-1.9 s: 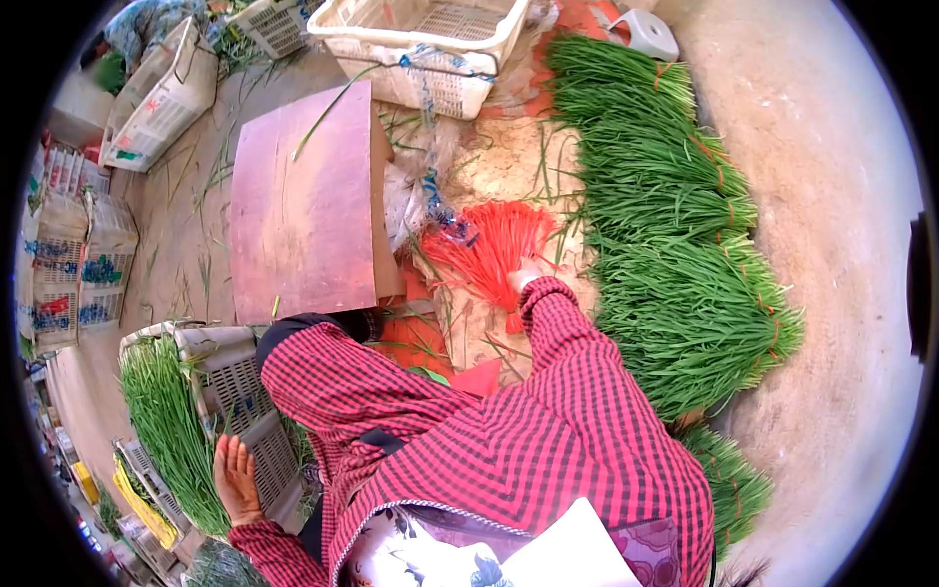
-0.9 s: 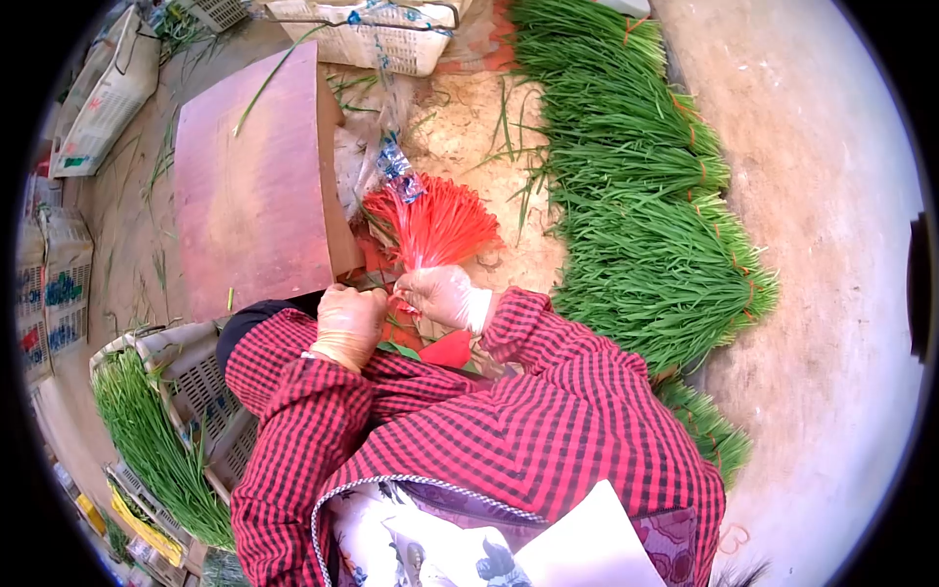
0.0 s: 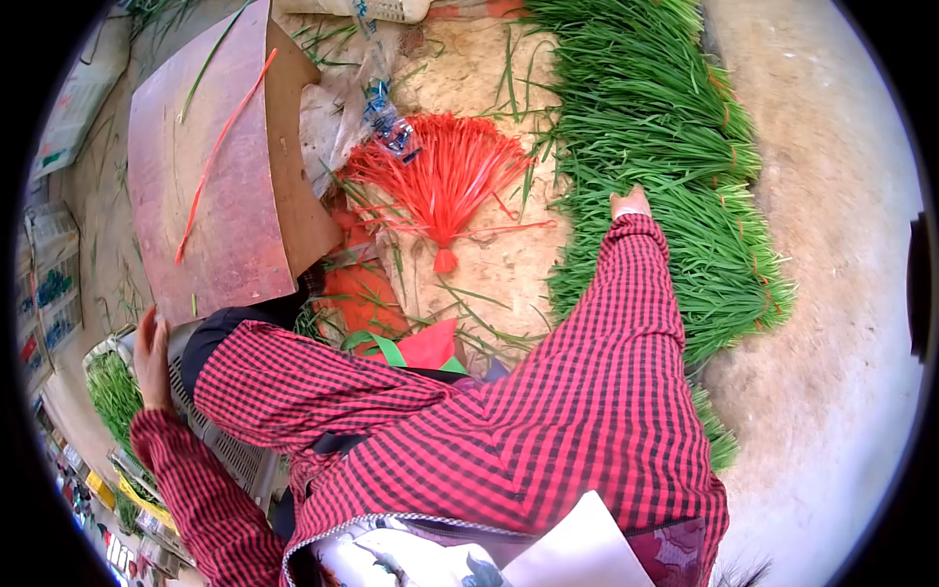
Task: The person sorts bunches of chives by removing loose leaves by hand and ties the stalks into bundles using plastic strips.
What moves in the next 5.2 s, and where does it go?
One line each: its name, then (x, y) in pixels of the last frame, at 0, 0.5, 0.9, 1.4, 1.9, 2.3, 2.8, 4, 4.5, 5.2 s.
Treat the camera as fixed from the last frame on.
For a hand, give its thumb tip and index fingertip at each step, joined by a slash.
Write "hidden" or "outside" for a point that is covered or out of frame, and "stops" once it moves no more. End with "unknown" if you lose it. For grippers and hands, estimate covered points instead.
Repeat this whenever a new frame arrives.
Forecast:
left hand: (160, 325)/(154, 308) (209, 462)/(208, 457) (219, 488)/(219, 482) (226, 491)/(226, 485) (236, 499)/(237, 493) (243, 509)/(244, 501) (242, 523)/(242, 514) (281, 549)/(278, 546) (238, 532)/(234, 515) (239, 538)/(233, 527)
right hand: (617, 193)/(629, 192) (610, 168)/(611, 164) (615, 143)/(625, 158) (611, 137)/(595, 162) (542, 203)/(547, 206) (632, 159)/(632, 162) (664, 166)/(666, 166) (200, 494)/(170, 496) (220, 504)/(209, 509) (242, 531)/(222, 532)

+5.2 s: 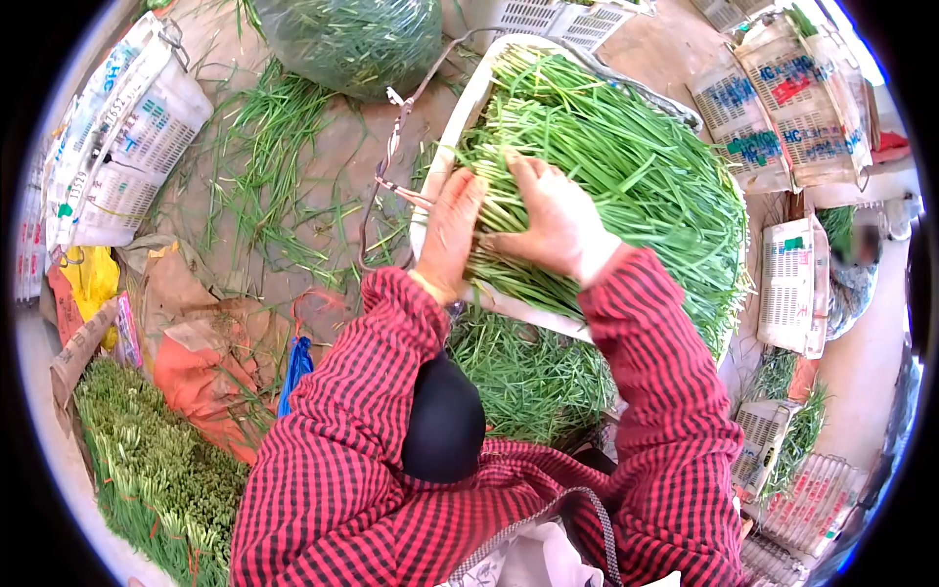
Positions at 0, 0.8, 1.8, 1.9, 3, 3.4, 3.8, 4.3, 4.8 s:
bunch of green chives: (565, 257) (574, 266) (644, 240) (631, 232) (865, 406) (778, 543) (631, 476) (584, 444) (573, 437)
left hand: (476, 178)/(483, 168) (490, 241)/(492, 202) (529, 216)/(537, 178) (555, 240)/(570, 204) (554, 232)/(558, 214) (697, 584)/(797, 472) (654, 440)/(661, 440) (592, 431)/(607, 446) (641, 480)/(639, 485)
right hand: (493, 242)/(515, 154) (509, 278)/(521, 174) (632, 213)/(649, 180) (615, 211)/(636, 172) unknown

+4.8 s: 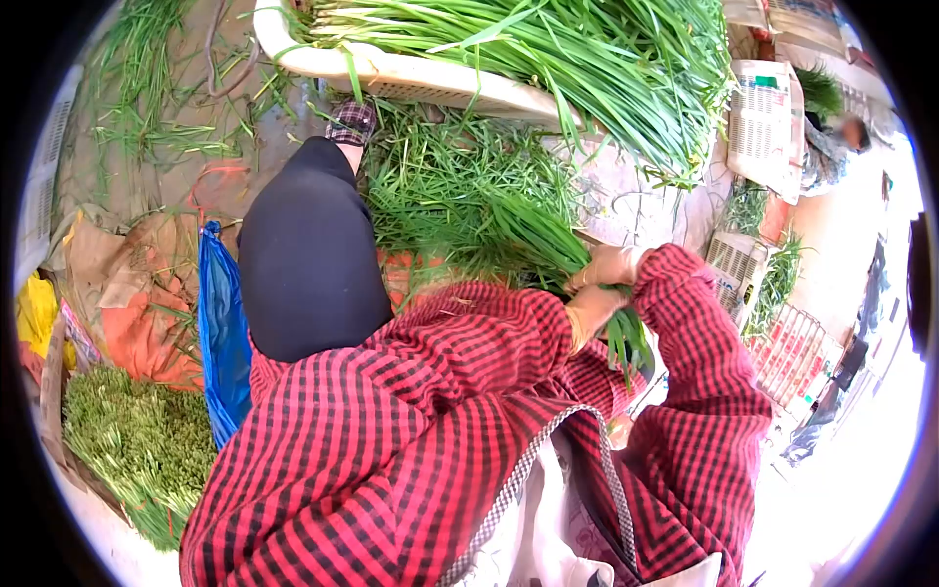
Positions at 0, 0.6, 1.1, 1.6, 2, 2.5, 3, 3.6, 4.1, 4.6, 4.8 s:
bunch of green chives: (540, 247) (567, 222) (540, 244) (596, 309) (574, 357) (545, 371) (503, 341) (520, 345) (529, 350) (527, 336) (539, 367)
left hand: (631, 295)/(628, 301) (595, 310)/(597, 318) (549, 266)/(546, 268) (530, 385)/(542, 337) (490, 477)/(491, 381) (440, 501)/(444, 439) (429, 469)/(418, 409) (445, 462)/(442, 406) (451, 463)/(456, 403) (458, 448)/(460, 389) (477, 472)/(478, 409)
right hand: (566, 291)/(578, 280) (651, 239)/(670, 231) (519, 319)/(540, 298) (691, 299)/(667, 254) (666, 242)/(669, 224) (732, 222)/(714, 214) (641, 378)/(670, 304) (699, 357)/(694, 325) (683, 295)/(667, 287) (627, 350)/(657, 294) (619, 351)/(632, 315)

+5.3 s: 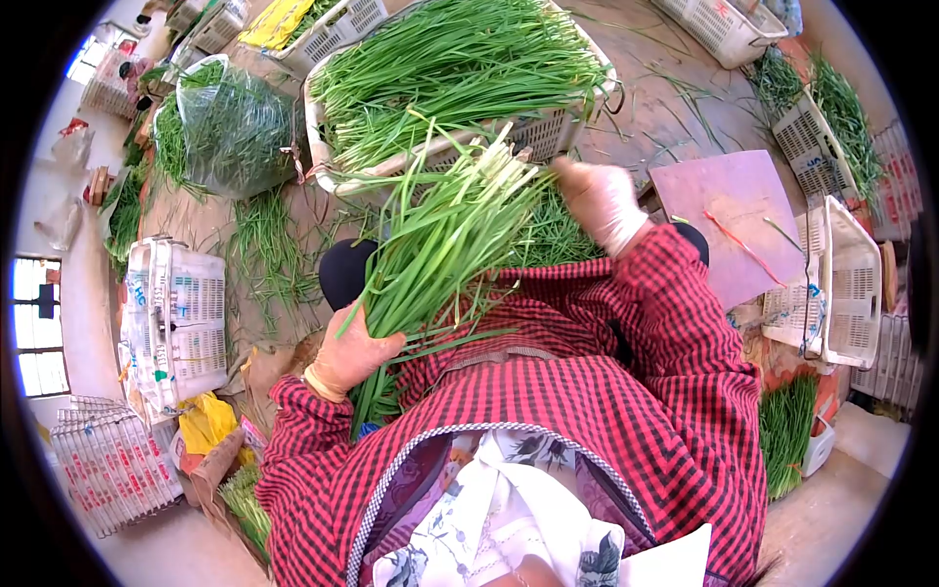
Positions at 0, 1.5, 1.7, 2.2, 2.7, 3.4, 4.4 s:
bunch of green chives: (437, 252) (405, 254) (404, 269) (416, 278) (430, 291) (439, 294) (416, 280)
left hand: (403, 335)/(394, 289) (341, 308)/(339, 262) (347, 308)/(356, 262) (342, 314)/(341, 282) (344, 315)/(347, 287) (351, 312)/(360, 288) (332, 301)/(327, 276)
right hand: (564, 179)/(563, 178) (571, 203)/(592, 177) (441, 250)/(457, 175) (537, 194)/(538, 209) (480, 256)/(475, 232) (533, 238)/(526, 223) (552, 194)/(545, 168)

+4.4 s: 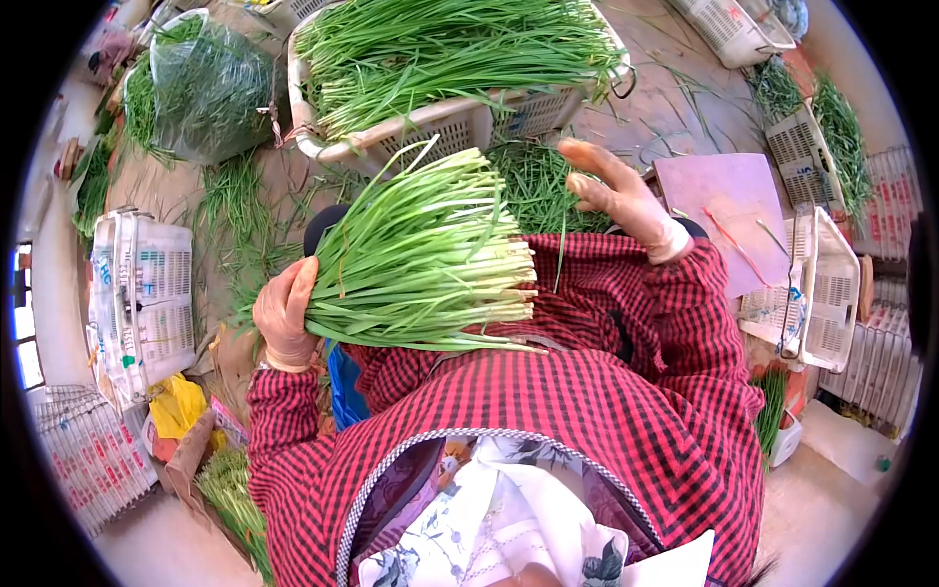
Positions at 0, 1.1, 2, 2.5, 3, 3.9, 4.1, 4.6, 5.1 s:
bunch of green chives: (415, 261) (422, 266) (428, 252) (423, 272) (392, 202) (446, 217) (449, 210) (455, 226) (463, 234)
left hand: (318, 284)/(315, 256) (337, 291)/(337, 248) (340, 283)/(349, 237) (345, 287)/(355, 241) (350, 287)/(325, 238) (414, 330)/(408, 283) (414, 324)/(408, 281) (420, 338)/(416, 294) (426, 347)/(426, 301)
right hand: (576, 178)/(564, 149) (553, 228)/(541, 216) (524, 214)/(525, 205) (522, 284)/(526, 274) (592, 216)/(595, 158) (573, 104)/(570, 83) (562, 137)/(565, 123) (518, 170)/(524, 142) (516, 173)/(504, 156)

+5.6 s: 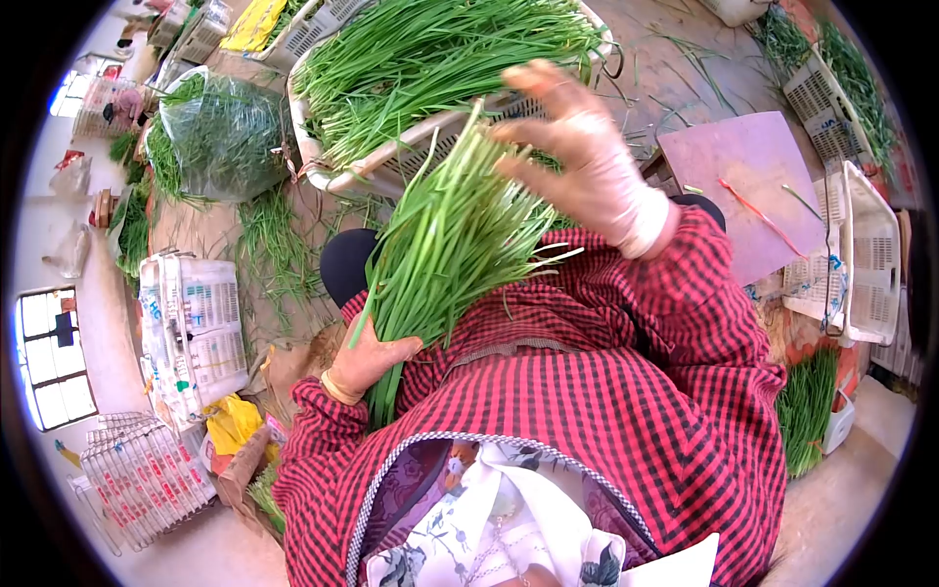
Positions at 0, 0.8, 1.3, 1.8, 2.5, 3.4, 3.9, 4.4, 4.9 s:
bunch of green chives: (448, 247) (474, 283) (393, 232) (377, 220) (376, 229) (378, 230) (392, 228) (389, 237) (407, 240)
left hand: (420, 345)/(410, 294) (420, 358)/(432, 304) (370, 327)/(373, 291) (361, 324)/(388, 313) (355, 337)/(379, 321) (359, 346)/(369, 362) (370, 350)/(395, 331) (364, 356)/(379, 315) (379, 361)/(392, 318)
right hand: (506, 168)/(505, 131) (554, 265)/(557, 251) (635, 210)/(635, 175) (518, 165)/(512, 149) (598, 105)/(592, 101) (546, 162)/(552, 112) (510, 208)/(501, 192) (563, 156)/(564, 107) (510, 197)/(505, 181)

